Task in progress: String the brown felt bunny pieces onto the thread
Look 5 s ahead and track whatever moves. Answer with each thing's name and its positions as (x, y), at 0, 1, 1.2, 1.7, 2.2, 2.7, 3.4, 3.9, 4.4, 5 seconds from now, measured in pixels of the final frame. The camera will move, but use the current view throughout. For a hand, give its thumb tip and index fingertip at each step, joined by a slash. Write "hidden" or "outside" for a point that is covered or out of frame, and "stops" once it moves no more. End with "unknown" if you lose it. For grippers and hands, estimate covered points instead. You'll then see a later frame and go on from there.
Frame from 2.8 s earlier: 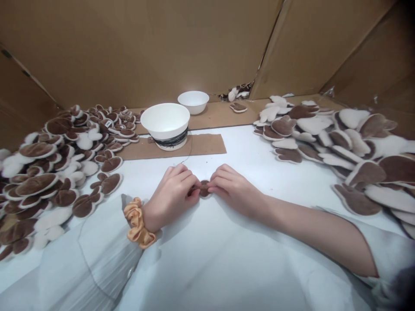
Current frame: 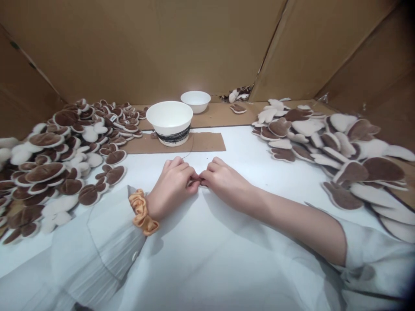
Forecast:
right hand: (203, 182)/(204, 185) (201, 183)/(199, 180) (205, 183)/(201, 179) (203, 177)/(196, 185) (214, 176)/(210, 185) (216, 176)/(213, 183) (209, 183)/(215, 181) (208, 186)/(205, 188) (213, 181)/(211, 193) (212, 185)/(211, 190)

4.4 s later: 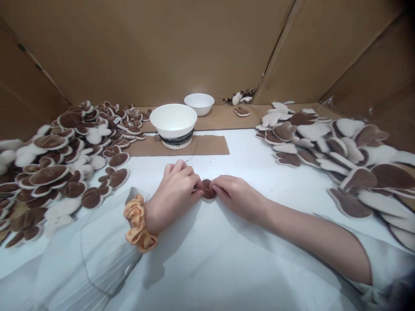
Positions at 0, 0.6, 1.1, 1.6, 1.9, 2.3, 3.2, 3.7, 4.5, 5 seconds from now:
brown and white felt bunny piece: (207, 189) (208, 188) (209, 188) (206, 185) (205, 186) (202, 187) (197, 187) (208, 177) (224, 163) (207, 165)
thin black thread: (192, 156) (192, 156) (192, 156) (192, 156) (192, 156) (192, 156) (192, 156) (192, 156) (194, 161) (196, 165)
left hand: (202, 188)/(199, 191) (203, 187)/(202, 191) (202, 188)/(201, 190) (206, 190)/(200, 190) (201, 189)/(200, 190) (200, 189)/(200, 187) (194, 189)/(195, 178) (181, 176)/(184, 172) (186, 167)/(186, 173) (195, 186)/(195, 190)
right hand: (217, 186)/(215, 198) (216, 189)/(214, 194) (215, 188)/(216, 193) (207, 193)/(211, 188) (209, 192)/(210, 186) (208, 188)/(206, 189) (204, 185)/(207, 191) (217, 179)/(213, 182) (225, 167)/(221, 167) (213, 167)/(210, 169)

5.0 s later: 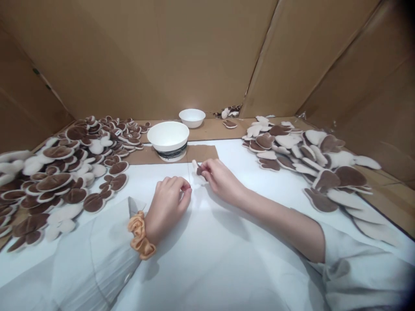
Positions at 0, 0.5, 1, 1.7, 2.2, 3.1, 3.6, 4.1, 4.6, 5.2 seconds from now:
brown and white felt bunny piece: (199, 170) (193, 183) (191, 183) (194, 182) (197, 182) stops
left hand: (189, 189)/(189, 193) (182, 185)/(183, 184) (188, 185)/(193, 176) (186, 186)/(195, 179) (195, 183)/(195, 181) (197, 181)/(197, 182) (195, 181)/(194, 183) (195, 181)/(195, 183) (191, 181)/(189, 173) (172, 180)/(171, 181)
right hand: (204, 171)/(202, 174) (198, 184)/(198, 182) (198, 185)/(195, 185) (202, 183)/(202, 188) (204, 184)/(204, 188) (197, 183)/(197, 185) (197, 180)/(197, 185) (196, 185)/(195, 184) (198, 179)/(198, 182) (203, 180)/(203, 186)

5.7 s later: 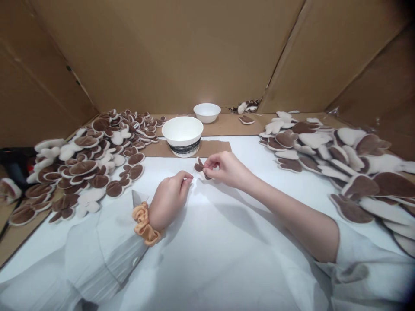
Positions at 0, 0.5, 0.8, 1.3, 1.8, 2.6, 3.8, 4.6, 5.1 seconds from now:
brown and white felt bunny piece: (201, 168) (194, 171) (190, 179) (201, 167) (199, 171) (210, 157) (189, 189) (186, 193) (201, 165)
white bowl wound with black thread: (182, 136) (182, 136) (182, 136) (182, 136) (182, 136) (182, 136) (176, 147) (174, 147) (173, 149)
left hand: (190, 179)/(193, 180) (188, 178)/(188, 180) (189, 171)/(191, 174) (182, 177)/(182, 181) (181, 179)/(183, 180) (173, 185)/(174, 187) (189, 175)/(193, 180) (184, 174)/(188, 177) (190, 187)/(195, 189)
right hand: (208, 171)/(207, 175) (200, 173)/(201, 179) (196, 178)/(198, 184) (207, 169)/(206, 173) (206, 173)/(205, 177) (218, 163)/(215, 169) (199, 188)/(202, 198) (192, 190)/(199, 198) (208, 166)/(208, 171)

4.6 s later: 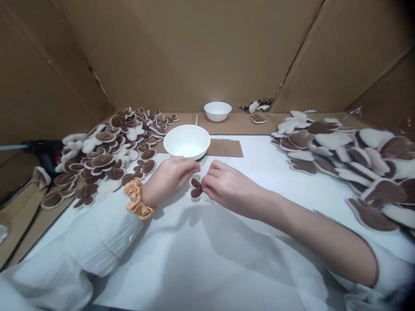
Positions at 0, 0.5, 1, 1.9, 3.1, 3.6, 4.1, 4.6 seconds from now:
brown and white felt bunny piece: (197, 187) (212, 162) (193, 188) (206, 167) (212, 171) (204, 182) (218, 159) (212, 177)
left hand: (195, 170)/(198, 173) (200, 183)/(205, 185) (193, 170)/(195, 176) (205, 176)/(200, 182) (198, 177)/(200, 181) (202, 173)/(199, 179) (202, 173)/(205, 174) (201, 175)/(205, 174)
right hand: (203, 186)/(209, 194) (219, 163)/(219, 168) (203, 184)/(208, 189) (210, 171)/(212, 169) (212, 177)/(209, 168) (208, 190)/(200, 174) (212, 162)/(218, 159) (211, 181)/(208, 176)

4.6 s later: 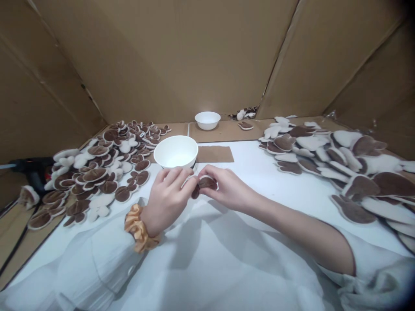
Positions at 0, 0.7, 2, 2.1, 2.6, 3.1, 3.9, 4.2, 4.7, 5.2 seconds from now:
brown and white felt bunny piece: (204, 184) (209, 169) (209, 167) (216, 158) (216, 157) (219, 155) (220, 166) (214, 175) (223, 154) (241, 139)
white bowl wound with black thread: (176, 154) (176, 154) (176, 154) (176, 154) (176, 154) (174, 155) (175, 154) (175, 154) (176, 155) (190, 151)
left hand: (193, 182)/(197, 182) (195, 183)/(199, 186) (195, 175)/(200, 175) (198, 178)/(205, 177) (210, 172)/(211, 164) (212, 164)/(210, 167) (209, 166)/(212, 169) (209, 165)/(209, 171) (205, 163)/(209, 165) (209, 167)/(209, 174)
right hand: (204, 188)/(200, 183) (203, 173)/(207, 168) (206, 170)/(204, 164) (210, 164)/(211, 159) (211, 161)/(214, 158) (214, 158)/(220, 158) (214, 170)/(216, 174) (213, 183)/(210, 173) (217, 155)/(217, 153) (233, 143)/(239, 143)

